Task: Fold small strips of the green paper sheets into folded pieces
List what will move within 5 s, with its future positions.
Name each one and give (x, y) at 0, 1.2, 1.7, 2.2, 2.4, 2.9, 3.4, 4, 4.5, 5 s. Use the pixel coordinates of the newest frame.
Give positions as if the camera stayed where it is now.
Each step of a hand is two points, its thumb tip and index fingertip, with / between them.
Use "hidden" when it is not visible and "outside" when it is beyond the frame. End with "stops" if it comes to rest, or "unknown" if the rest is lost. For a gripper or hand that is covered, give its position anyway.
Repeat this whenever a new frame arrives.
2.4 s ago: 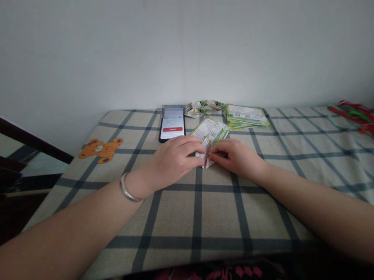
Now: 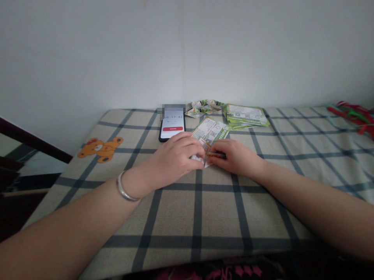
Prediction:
small folded printed paper piece: (206, 156) (207, 155) (208, 155) (208, 154) (208, 154) (210, 154) (211, 154) stops
left hand: (201, 166)/(203, 168) (202, 172)/(211, 167) (202, 174)/(213, 168) (203, 174)/(213, 167) (203, 174)/(214, 167) (204, 175)/(211, 168) (204, 175)/(212, 167) (204, 174)/(209, 169) (205, 175)/(208, 171) (204, 176)/(212, 170)
right hand: (209, 159)/(213, 160) (212, 153)/(218, 155) (214, 154)/(217, 153) stops

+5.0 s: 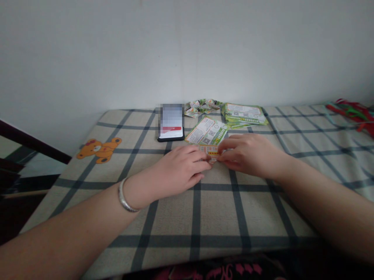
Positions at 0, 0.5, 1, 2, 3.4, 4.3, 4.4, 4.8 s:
left hand: (202, 176)/(210, 170) (203, 176)/(210, 170) (202, 175)/(209, 170) (200, 171)/(206, 171) (198, 163)/(196, 162) (197, 155)/(199, 158) (197, 155)/(200, 159) (195, 158)/(205, 162)
right hand: (224, 160)/(222, 162) (229, 156)/(227, 158) (232, 153)/(230, 156) (223, 153)/(223, 155) (216, 158)/(218, 158) (214, 162)/(211, 158) stops

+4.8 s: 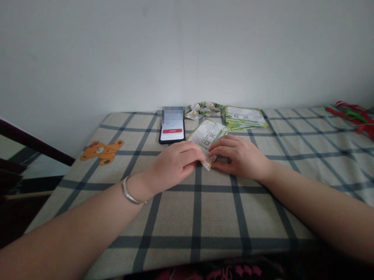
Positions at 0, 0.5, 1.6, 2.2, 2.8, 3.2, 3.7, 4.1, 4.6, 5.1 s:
left hand: (196, 160)/(206, 164) (196, 163)/(201, 164) (193, 151)/(197, 144) (199, 166)/(208, 163) (198, 166)/(204, 163) (198, 165)/(204, 162) (199, 165)/(203, 163) (200, 167)/(204, 168) (202, 173)/(208, 174) (203, 175)/(212, 173)
right hand: (213, 165)/(210, 158) (217, 157)/(215, 156) (217, 150)/(216, 146) (217, 151)/(216, 147) (220, 166)/(214, 155) (221, 169)/(214, 160) unknown

